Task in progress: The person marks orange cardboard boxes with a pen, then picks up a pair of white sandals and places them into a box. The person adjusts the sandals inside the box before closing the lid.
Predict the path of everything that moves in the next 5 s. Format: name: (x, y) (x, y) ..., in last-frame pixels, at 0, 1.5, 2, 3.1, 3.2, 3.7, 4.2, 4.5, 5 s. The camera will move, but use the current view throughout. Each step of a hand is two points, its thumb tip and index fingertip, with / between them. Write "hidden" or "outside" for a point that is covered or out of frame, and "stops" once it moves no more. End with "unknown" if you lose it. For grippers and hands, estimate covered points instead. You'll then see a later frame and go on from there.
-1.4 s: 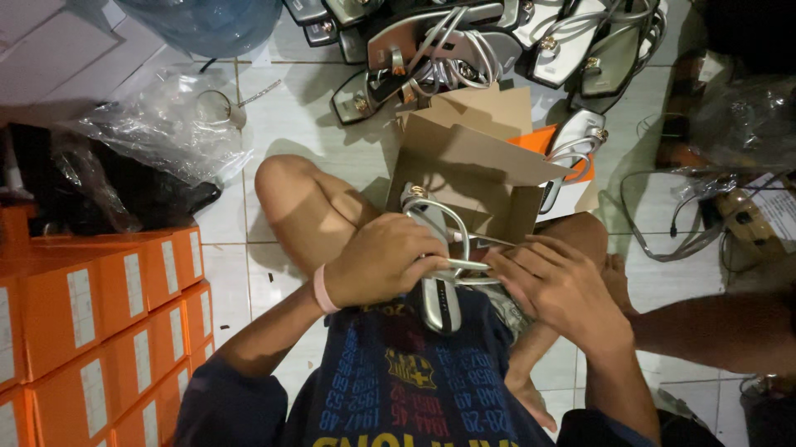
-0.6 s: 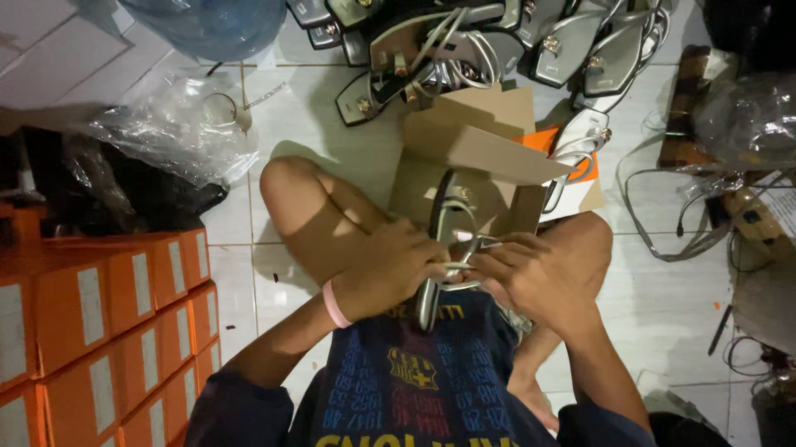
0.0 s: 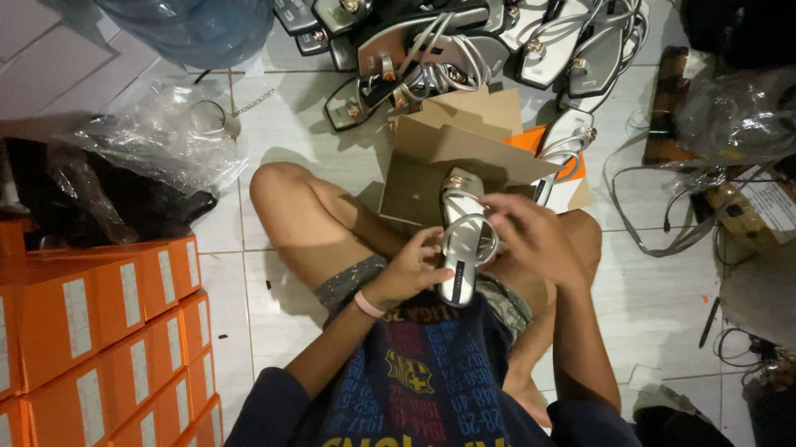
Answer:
white strappy sandal with gold ornament: (461, 236) (450, 196) (457, 194) (451, 198) (450, 198) (450, 200) (449, 206) (446, 216) (442, 225)
left hand: (448, 275)/(442, 232) (441, 255)/(430, 220) (446, 252)/(431, 217) (448, 255)/(432, 224) (447, 255)/(431, 222) (448, 256)/(431, 223) (450, 263)/(433, 228) (444, 272)/(430, 234) (457, 281)/(427, 232)
right hand: (494, 219)/(486, 205) (476, 241)/(487, 222) (472, 230)/(474, 226) (476, 233)/(472, 223) (478, 232)/(473, 220) (482, 235)/(479, 230) (483, 238)/(476, 234) (478, 244)/(475, 235) (477, 278)/(468, 257)

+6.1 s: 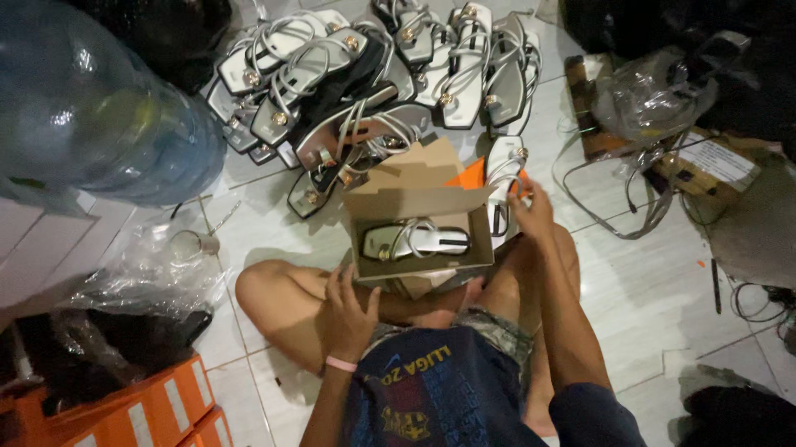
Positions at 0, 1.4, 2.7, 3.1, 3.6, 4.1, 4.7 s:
white strappy sandal with gold ornament: (417, 241) (420, 240) (364, 172) (351, 169) (365, 161) (365, 148) (368, 26)
white strappy sandal with gold ornament: (502, 186) (502, 208) stops
left hand: (377, 290)/(349, 266) (405, 251)/(393, 247) (355, 224)/(352, 222) (354, 220)/(351, 204) (366, 205)/(367, 188) (365, 193)/(367, 173) (370, 95)/(368, 68)
right hand: (507, 183)/(521, 170) (521, 216)/(531, 201) (446, 234)/(451, 209) (420, 241)/(421, 218) (421, 242)/(421, 224) (418, 245)/(418, 228) (421, 250)/(420, 234)

